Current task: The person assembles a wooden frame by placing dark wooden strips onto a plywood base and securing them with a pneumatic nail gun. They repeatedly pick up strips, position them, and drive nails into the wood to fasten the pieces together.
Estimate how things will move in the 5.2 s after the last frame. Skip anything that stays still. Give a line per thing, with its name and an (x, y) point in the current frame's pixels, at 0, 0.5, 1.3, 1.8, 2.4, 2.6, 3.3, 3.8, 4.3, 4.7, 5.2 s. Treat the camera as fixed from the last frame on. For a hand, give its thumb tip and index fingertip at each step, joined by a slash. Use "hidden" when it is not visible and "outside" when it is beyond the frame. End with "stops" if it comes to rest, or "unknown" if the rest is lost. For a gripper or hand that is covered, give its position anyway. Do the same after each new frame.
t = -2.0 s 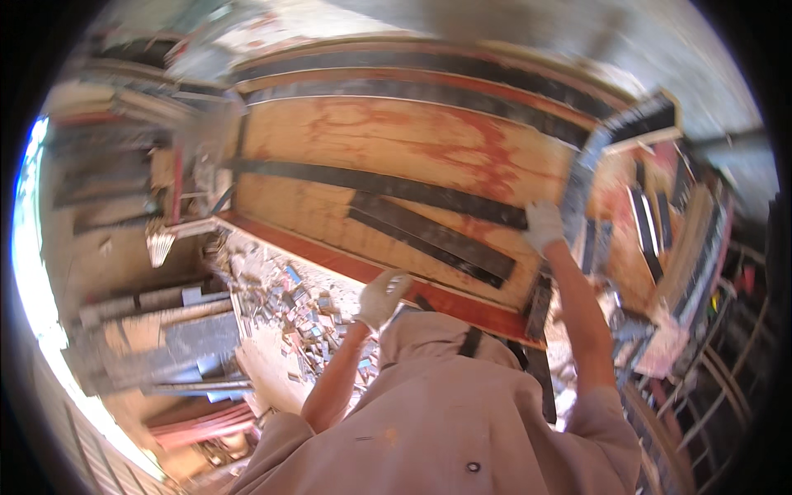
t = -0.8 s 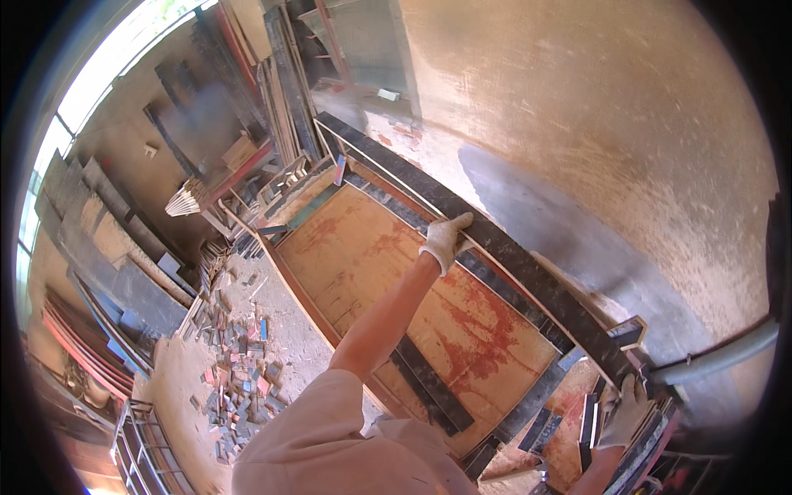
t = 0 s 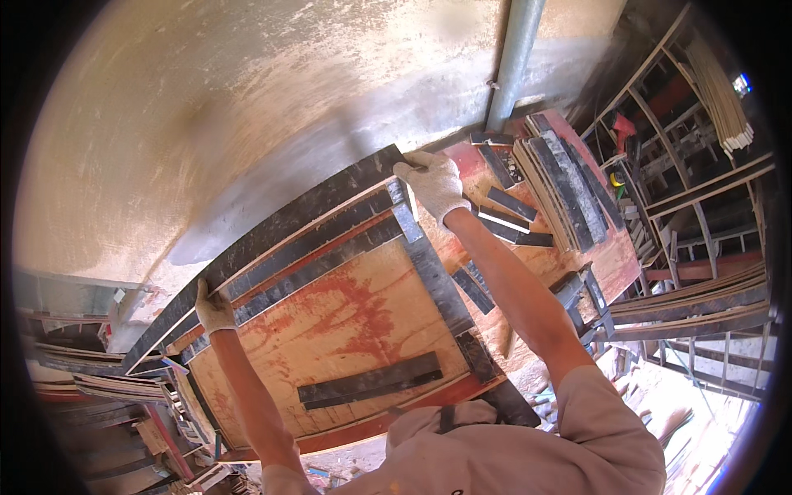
long dark wooden strip: (257, 241) (261, 234) (233, 255) (237, 257) (240, 264) (244, 255) (255, 253) stops
black pneumatic nail gun: (578, 295) (578, 295) (578, 295) (578, 295) (575, 289) (564, 238) (475, 100) (465, 87) (463, 84) (457, 99) (451, 95)
left hand: (199, 281)/(203, 275) (286, 231)/(281, 239) (364, 162)/(366, 155) (372, 156)/(369, 153) (371, 159)/(371, 161) (378, 149)/(379, 158) (379, 146)/(384, 148) (380, 145)/(386, 148) (380, 146)/(381, 150) (375, 151)/(381, 153) (375, 150)/(379, 151)
right hand: (397, 168)/(405, 157) (395, 166)/(402, 161) (386, 172)/(389, 160) (534, 267)/(548, 245) (565, 293)/(570, 293) (561, 243)/(547, 242) (488, 133)/(495, 130) (474, 115)/(480, 114) (466, 104)/(476, 106) (439, 114)/(437, 127) (436, 110)/(434, 125)

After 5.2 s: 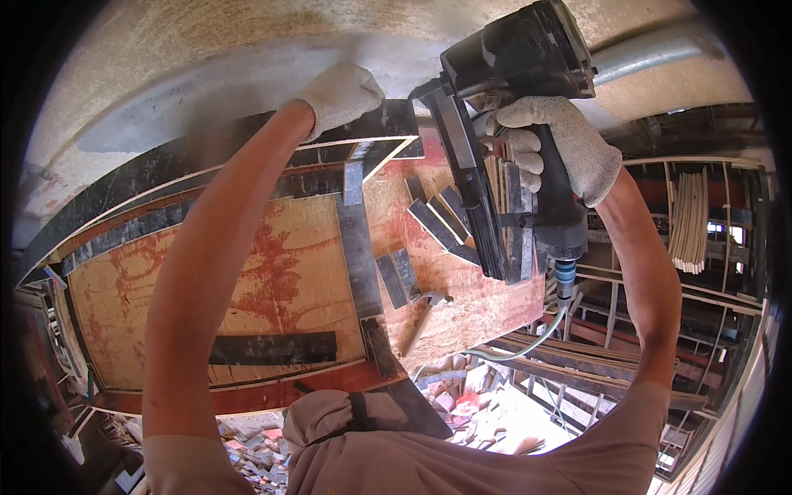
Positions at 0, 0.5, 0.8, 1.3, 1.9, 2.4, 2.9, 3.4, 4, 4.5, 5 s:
long dark wooden strip: (173, 160) (163, 153) (170, 134) stops
black pneumatic nail gun: (520, 109) (553, 185) (523, 400) outside (383, 436) (417, 293) (426, 231) (420, 224) (526, 286) (544, 171) (521, 165)
short dark wooden block: (407, 272) (407, 272) (407, 272) (404, 276) (390, 170) (402, 165) (410, 167) (415, 172) (398, 167) stops
left hand: (376, 103)/(377, 104) (370, 94)/(378, 81) (418, 144)/(425, 135) (397, 261)/(411, 251) (387, 176)/(391, 173) (395, 162)/(398, 159) (386, 162)/(386, 162) (384, 165)/(384, 165) (362, 102)/(373, 132) (360, 109)/(379, 146) (366, 111)/(372, 145)
right hand: (504, 115)/(488, 127) (549, 173)/(545, 191) (509, 394)/(507, 402) outside (348, 416)/(356, 392) (368, 271)/(355, 266) (380, 213)/(372, 213) (378, 214)/(374, 206) (475, 253)/(464, 245) (487, 163)/(481, 171) (473, 175)/(475, 182)

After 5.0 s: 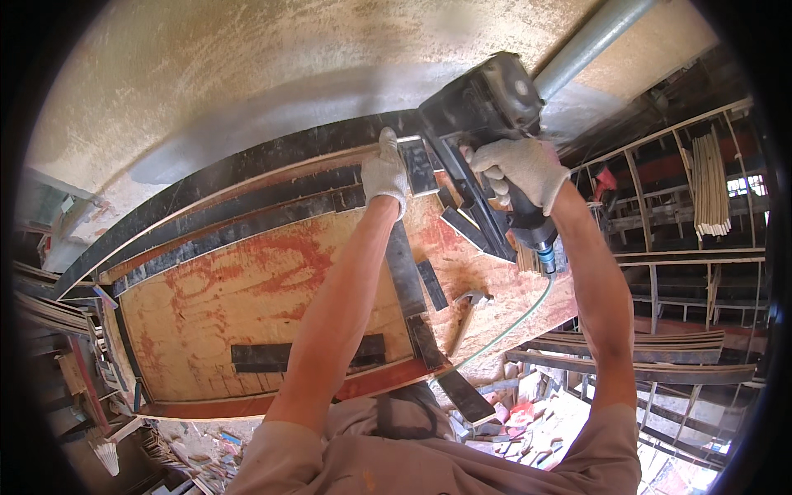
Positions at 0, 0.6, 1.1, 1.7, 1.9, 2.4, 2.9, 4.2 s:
black pneumatic nail gun: (489, 134) (507, 136) (603, 367) (613, 463) (575, 427) (551, 369) (539, 349) (546, 287)
medium dark wooden strip: (307, 354) (307, 354) (305, 352) (322, 367) (366, 355) (400, 352) (491, 346) (476, 299)
left hand: (388, 130)/(399, 160) (394, 135)/(410, 161) (289, 354)/(281, 332) (321, 327)/(337, 339) (355, 315)/(372, 316) (366, 298)/(372, 293) (451, 318)/(476, 321) (448, 303)/(471, 313)
right hand: (475, 162)/(478, 167) (493, 156)/(492, 157) (691, 377)/(680, 398) (622, 465)/(615, 479) (577, 423)/(579, 437) (544, 375)/(544, 377) (529, 357)/(530, 356) (534, 299)/(530, 297)

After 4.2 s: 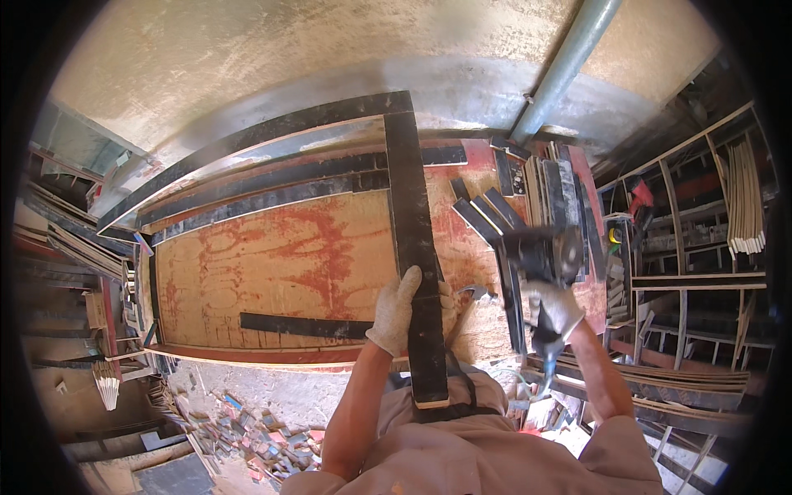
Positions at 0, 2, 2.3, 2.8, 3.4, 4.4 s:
black pneumatic nail gun: (538, 278) (494, 439) (453, 417) (451, 402) (448, 402) (438, 402)
medium dark wooden strip: (416, 247) (421, 443) (419, 451) (421, 456) (421, 453) (417, 430)
left hand: (414, 267)/(440, 284) (427, 330)/(450, 341) (419, 324)/(450, 335) (418, 332)/(451, 341) (421, 335)/(452, 344) (425, 332)/(453, 340)
right hand: (523, 289)/(520, 288) (472, 439)/(472, 445) (455, 419)/(445, 423) (450, 400)/(440, 407) (448, 402)/(439, 406) (442, 406)/(434, 409)

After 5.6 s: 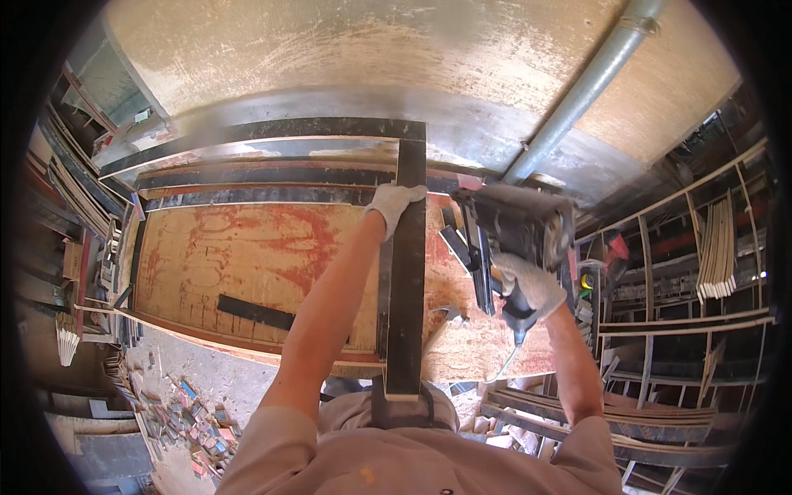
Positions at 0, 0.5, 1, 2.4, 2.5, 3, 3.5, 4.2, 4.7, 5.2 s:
black pneumatic nail gun: (514, 245) (478, 163) (481, 152) (489, 436) (471, 434) (385, 403) (245, 385) (131, 364) (89, 254) (89, 166)
medium dark wooden strip: (407, 260) (413, 252) (416, 255) (433, 256) (433, 256) (433, 256) (433, 256) (433, 256) (433, 256) hidden
medium dark wooden strip: (278, 319) (278, 319) (278, 319) (284, 305) (259, 303) (155, 311) (160, 287) (145, 282) stops
left hand: (423, 189)/(420, 193) (435, 191)/(429, 189) (436, 192)/(425, 195) (309, 293)/(297, 308) (265, 295)/(271, 298) (140, 302)/(147, 304) (152, 314)/(152, 316) (120, 181)/(121, 158) (113, 182)/(119, 164) (116, 184)/(119, 165)
right hand: (499, 259)/(497, 263) (466, 186)/(465, 186) (474, 184)/(473, 182) (471, 436)/(472, 437) (457, 435)/(458, 437) (373, 430)/(375, 435) (241, 399)/(241, 406) (128, 367)/(130, 367) (85, 266)/(87, 268) (84, 180)/(87, 180)

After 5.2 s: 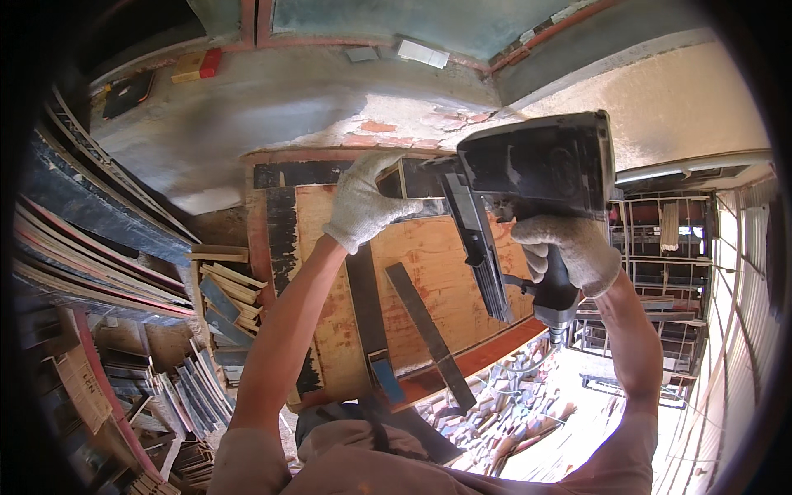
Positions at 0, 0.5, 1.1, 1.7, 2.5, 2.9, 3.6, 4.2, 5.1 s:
black pneumatic nail gun: (532, 192) (518, 180) (532, 176) (534, 176) (533, 187) (538, 194) (521, 182) (499, 180) (438, 228)
short dark wooden block: (219, 297) (219, 297) (219, 297) (219, 297) (219, 297) (219, 297) (230, 327) (247, 290) (378, 216)
left hand: (419, 205)/(406, 155) (421, 206)/(409, 160) (435, 212)/(418, 162) (434, 214)/(417, 159) (415, 196)/(412, 156) (418, 200)/(414, 155) (263, 326)/(235, 338) (275, 300)/(262, 306) (411, 232)/(365, 214)
right hand: (530, 238)/(521, 231) (512, 219)/(501, 210) (528, 206)/(520, 205) (528, 208)/(513, 204) (523, 233)/(521, 225) (537, 240)/(534, 231) (529, 203)/(531, 206) (488, 209)/(490, 216) (442, 236)/(452, 245)

